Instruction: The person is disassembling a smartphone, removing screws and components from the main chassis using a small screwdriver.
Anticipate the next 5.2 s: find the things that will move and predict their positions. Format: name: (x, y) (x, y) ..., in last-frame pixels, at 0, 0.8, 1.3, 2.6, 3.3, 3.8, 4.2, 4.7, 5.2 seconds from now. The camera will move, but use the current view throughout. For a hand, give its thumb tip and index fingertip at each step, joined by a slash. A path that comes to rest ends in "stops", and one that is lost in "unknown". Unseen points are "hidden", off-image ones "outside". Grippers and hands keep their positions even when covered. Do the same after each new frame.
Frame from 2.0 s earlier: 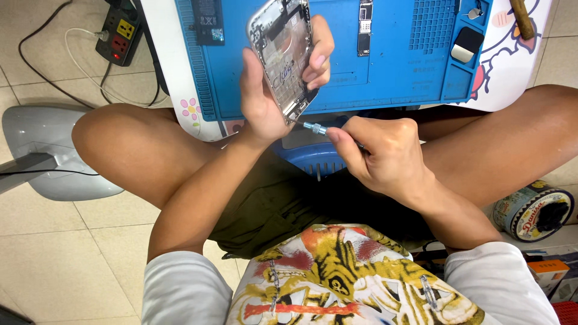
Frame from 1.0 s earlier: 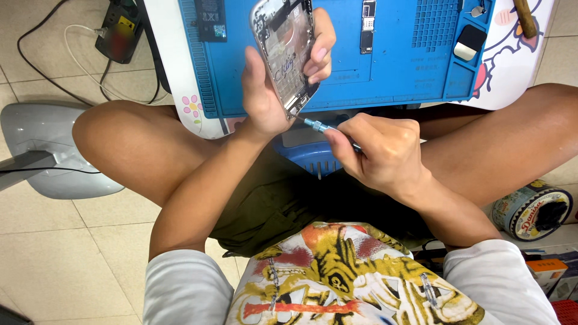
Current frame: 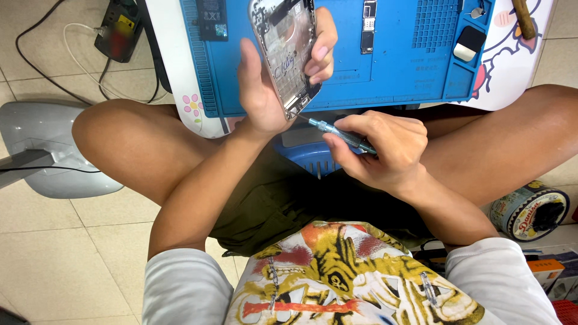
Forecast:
silver smartphone chassis: hidden (187, 80) (187, 118) (197, 108) (200, 105) (192, 110) (185, 114) (176, 119) (176, 119)
small blue precision screwdriver: (336, 132) (340, 98) (299, 95) (294, 91) (297, 91) (295, 90) (297, 90) (309, 108) (306, 107)
left hand: (243, 44)/(315, 54) (169, 17)/outside (203, 93)/(191, 75) (212, 85)/(183, 57) (211, 74)/(207, 64) (260, 69)/(260, 72) (263, 68)/(261, 72) (255, 66)/(260, 75) (249, 70)/(261, 76)
right hand: (327, 132)/(340, 125) (338, 96)/(339, 93) (294, 97)/(297, 88) (294, 90)/(295, 84) (295, 90)/(295, 84) (295, 90)/(295, 84) (295, 91)/(296, 85) (307, 107)/(308, 104) (306, 108)/(306, 102)

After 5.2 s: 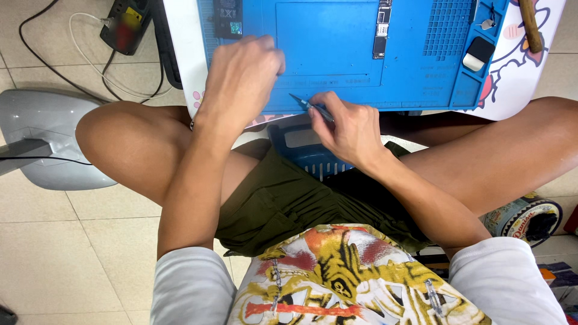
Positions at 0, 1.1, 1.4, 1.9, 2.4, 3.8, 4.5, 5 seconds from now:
silver smartphone chassis: (192, 123) (192, 123) (192, 123) (192, 123) (192, 123) (284, 89) (354, 93) (358, 88)
small blue precision screwdriver: (315, 108) (315, 109) (314, 108) (314, 109) (314, 110) (362, 125) (343, 131) (340, 145)
left hand: (260, 69)/(272, 75) (261, 67)/(272, 74) (269, 66)/(271, 75) (271, 68)/(275, 74) (278, 71)/(272, 73) (289, 94)/(273, 110) (339, 53)/(360, 89) (341, 40)/(358, 96)
right hand: (315, 109)/(315, 104) (314, 109)/(314, 103) (313, 109)/(315, 103) (314, 109)/(314, 103) (313, 110)/(315, 104) (336, 122)/(344, 109) (329, 126)/(327, 120) (324, 133)/(327, 124)

